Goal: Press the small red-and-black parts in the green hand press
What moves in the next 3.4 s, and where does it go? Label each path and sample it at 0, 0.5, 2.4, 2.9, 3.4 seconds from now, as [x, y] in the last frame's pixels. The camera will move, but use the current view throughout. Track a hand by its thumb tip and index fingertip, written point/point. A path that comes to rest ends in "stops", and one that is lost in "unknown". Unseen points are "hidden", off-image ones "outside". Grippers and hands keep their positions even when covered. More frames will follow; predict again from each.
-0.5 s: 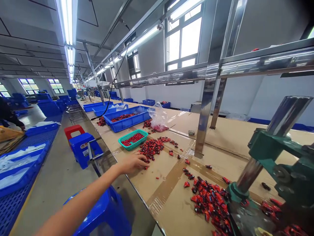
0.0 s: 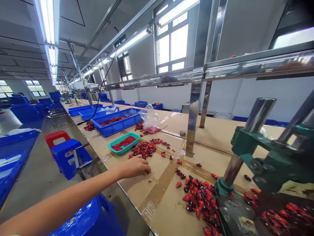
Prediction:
left hand: [150, 176]/[151, 175] [256, 224]/[248, 212] outside/[245, 216] [149, 165]/[152, 162] [168, 163]/[169, 160]

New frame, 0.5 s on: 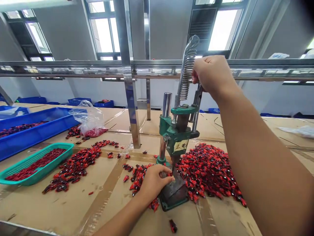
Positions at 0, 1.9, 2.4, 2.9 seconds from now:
chrome press lever with red knob: [198, 98] hidden hidden [199, 105]
left hand: [174, 180]/[171, 174] [176, 187]/[171, 178] [87, 180]/[92, 174] [112, 167]/[114, 163]

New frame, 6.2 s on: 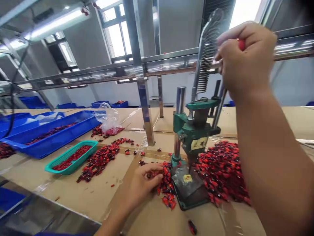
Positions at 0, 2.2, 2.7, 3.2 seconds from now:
chrome press lever with red knob: [221, 96] hidden hidden [225, 86]
left hand: [161, 175]/[163, 170] [102, 175]/[106, 167] [94, 179]/[97, 179] [193, 176]/[193, 175]

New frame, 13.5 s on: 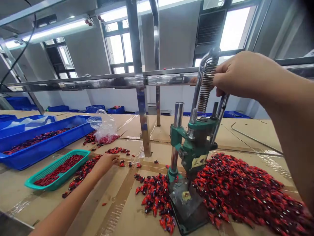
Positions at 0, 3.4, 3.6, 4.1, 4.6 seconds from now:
chrome press lever with red knob: [222, 108] [227, 114] stops
small red-and-black part: hidden hidden [174, 188] [184, 187] [186, 190]
right hand: [212, 81]/[214, 87] [223, 75]/[234, 88] [227, 69]/[250, 80] [230, 67]/[242, 82] [228, 67]/[247, 80]

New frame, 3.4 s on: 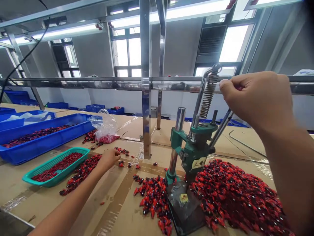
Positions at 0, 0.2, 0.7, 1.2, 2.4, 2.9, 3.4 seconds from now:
chrome press lever with red knob: [226, 120] [225, 119] [226, 121] [225, 121] hidden [231, 184] [231, 123]
small red-and-black part: hidden [173, 190] [183, 189] [185, 192] [185, 195] [185, 195] hidden
right hand: [224, 85]/[234, 97] [228, 81]/[248, 91] [230, 79]/[241, 93] [228, 79]/[245, 91] unknown

